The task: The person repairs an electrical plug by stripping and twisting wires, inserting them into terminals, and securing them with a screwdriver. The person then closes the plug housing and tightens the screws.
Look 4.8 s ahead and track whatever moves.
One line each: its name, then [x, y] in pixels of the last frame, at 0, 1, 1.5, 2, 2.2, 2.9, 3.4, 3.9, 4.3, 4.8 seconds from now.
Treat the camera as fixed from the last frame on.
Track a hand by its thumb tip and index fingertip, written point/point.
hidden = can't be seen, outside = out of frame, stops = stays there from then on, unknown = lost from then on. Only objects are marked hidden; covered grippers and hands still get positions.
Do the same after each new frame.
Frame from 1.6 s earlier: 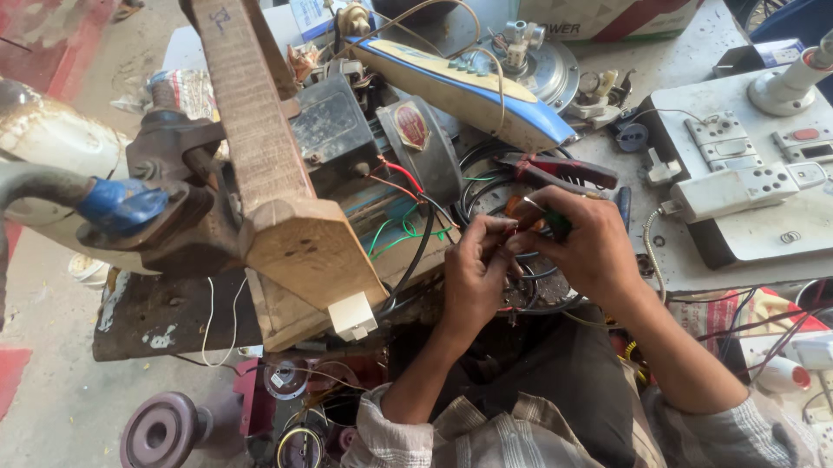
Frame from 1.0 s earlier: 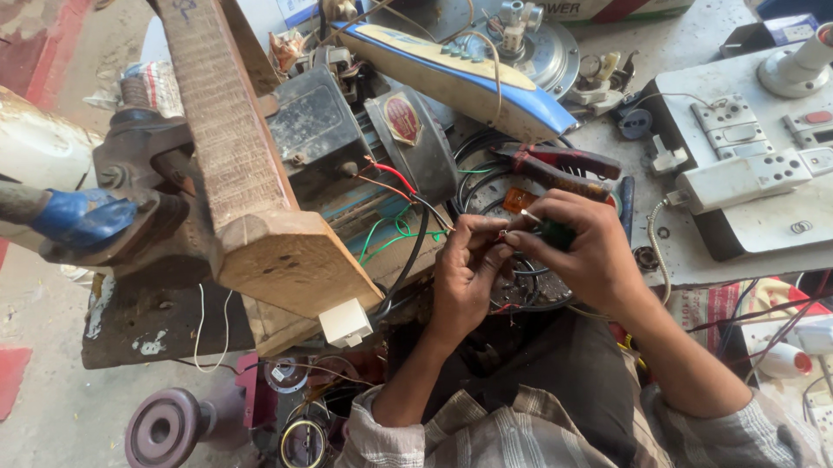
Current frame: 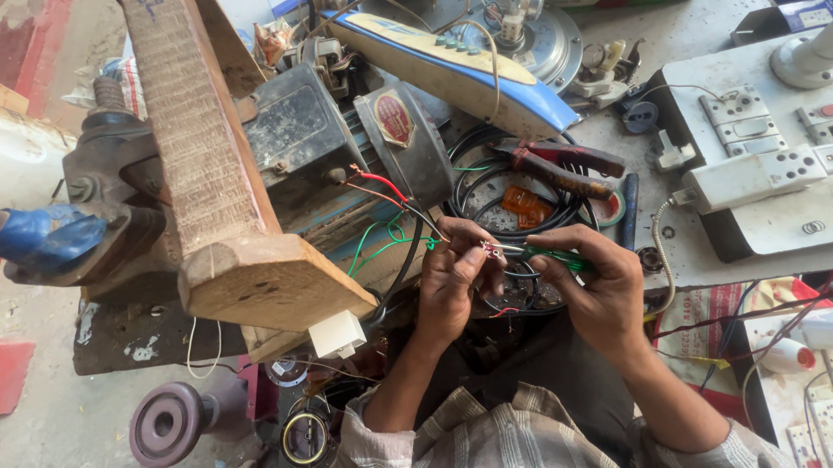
green-handled screwdriver: [547, 254] [547, 255] [546, 257] [540, 255] [545, 255] [545, 257] [532, 309] [586, 258] [559, 256] [557, 256]
right hand: [532, 262]/[534, 240] [534, 256]/[534, 238] [534, 265]/[540, 237] [536, 248]/[529, 219] [530, 267]/[532, 224] [525, 274]/[525, 232] [515, 329]/[506, 296] [542, 264]/[541, 250] [527, 262]/[531, 245] [525, 265]/[526, 246]

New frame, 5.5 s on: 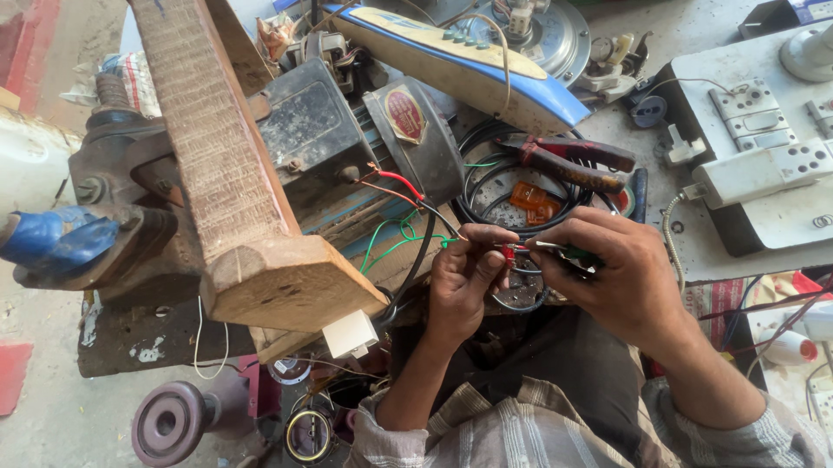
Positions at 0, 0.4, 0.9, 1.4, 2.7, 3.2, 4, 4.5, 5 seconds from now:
green-handled screwdriver: [570, 251] [560, 252] [564, 256] [584, 335] [560, 304] [558, 298] [574, 307] [569, 306] [577, 304]
small red plug body with metal terminals: [506, 255] [514, 256] [516, 263] [523, 266] [533, 275] [536, 277] [533, 278] [533, 279] [527, 275]
coiled black power cable: [523, 187] [521, 184] [522, 185] [539, 194] stops
left hand: [500, 254]/[509, 240] [512, 255]/[517, 240] [505, 255]/[517, 251] [509, 256]/[522, 255] [520, 264]/[530, 262] [521, 266]/[529, 262] [522, 270]/[530, 266] [523, 273]/[530, 268] [514, 264]/[523, 265]
right hand: [539, 259]/[543, 242] [542, 269]/[536, 239] [537, 266]/[534, 229] [564, 337]/[560, 293] [549, 305]/[559, 289] [564, 292]/[561, 281] [549, 306]/[560, 281] [550, 302]/[557, 282] [552, 302]/[566, 280]

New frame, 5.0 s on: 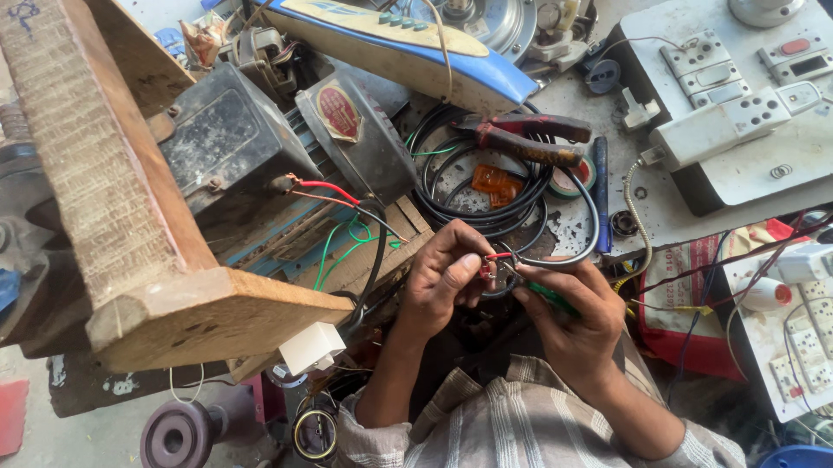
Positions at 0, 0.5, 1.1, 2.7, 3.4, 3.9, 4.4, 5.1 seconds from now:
green-handled screwdriver: [540, 290] [536, 256] [544, 278] [524, 282] [524, 281] [525, 281] [540, 289] [625, 335]
right hand: [516, 290]/[527, 266] [512, 262]/[530, 236] [522, 281]/[532, 263] [531, 283]/[530, 270] [535, 280]/[529, 267] [533, 274]/[537, 262] [525, 286]/[540, 267] [540, 310]/[580, 291]

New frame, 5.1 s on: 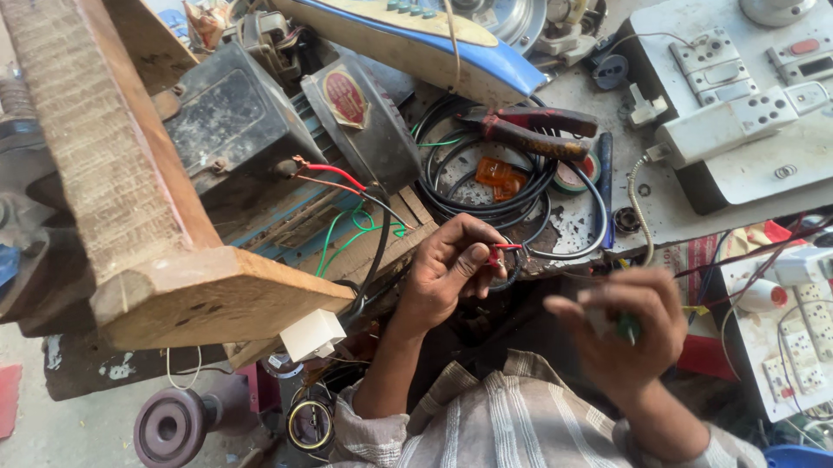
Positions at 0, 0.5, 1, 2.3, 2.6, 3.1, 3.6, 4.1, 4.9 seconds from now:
green-handled screwdriver: [627, 329] [576, 285] [570, 280] [573, 289] [592, 295] [555, 302] [543, 299] [542, 297] [535, 285]
small red plug body with metal terminals: [493, 257] [489, 258] [493, 260] [495, 261] [491, 261] [503, 270] stops
left hand: [482, 247]/[495, 245] [480, 244]/[494, 243] [484, 248]/[498, 248] [486, 250]/[499, 250] [480, 247]/[497, 250] [490, 257]/[505, 253] [491, 262]/[505, 254] stops
right hand: [543, 303]/[583, 285] [532, 257]/[535, 235] [529, 258]/[534, 237] [531, 258]/[538, 237] [539, 278]/[562, 243] [535, 299]/[531, 269] [520, 299]/[531, 277] [522, 293]/[531, 275] [539, 278]/[533, 268]

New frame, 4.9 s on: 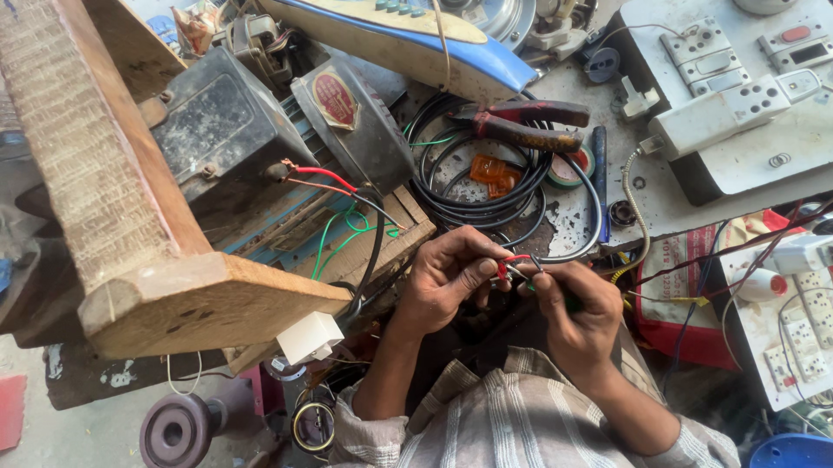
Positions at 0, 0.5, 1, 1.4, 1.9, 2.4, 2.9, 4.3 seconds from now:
small red plug body with metal terminals: [502, 270] [503, 269] [503, 269] [505, 269] [504, 268] [506, 264] [501, 267] [487, 261]
left hand: [492, 266]/[500, 259] [492, 262]/[502, 255] [493, 263]/[502, 257] [494, 263]/[502, 257] [494, 262]/[501, 257] [492, 258]/[500, 255] [489, 253]/[496, 252] [472, 249]/[483, 255]
right hand: [536, 277]/[530, 267] [523, 289]/[531, 269] [520, 284]/[530, 265] [537, 277]/[529, 266] [534, 274]/[531, 263] [539, 275]/[530, 266] [519, 285]/[527, 268] [507, 277]/[511, 266]

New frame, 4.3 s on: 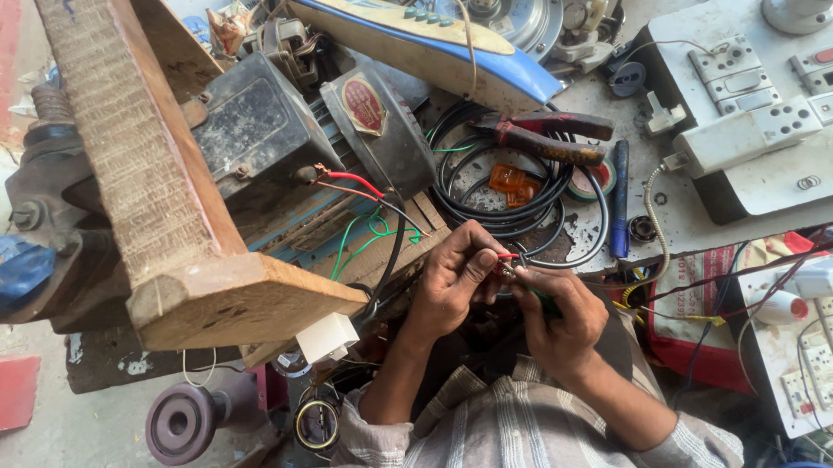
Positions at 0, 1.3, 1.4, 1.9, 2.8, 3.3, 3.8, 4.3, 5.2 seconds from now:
green-handled screwdriver: [536, 291] [535, 300] [538, 299] [545, 300] [539, 281] [541, 265] [541, 266] [542, 266] [542, 283]
right hand: [520, 282]/[526, 271] [516, 284]/[521, 274] [519, 284]/[521, 274] [524, 293]/[529, 280] [523, 281]/[523, 264] [509, 265]/[516, 255] [505, 267]/[506, 253] [508, 255]/[518, 239] [524, 282]/[528, 259]

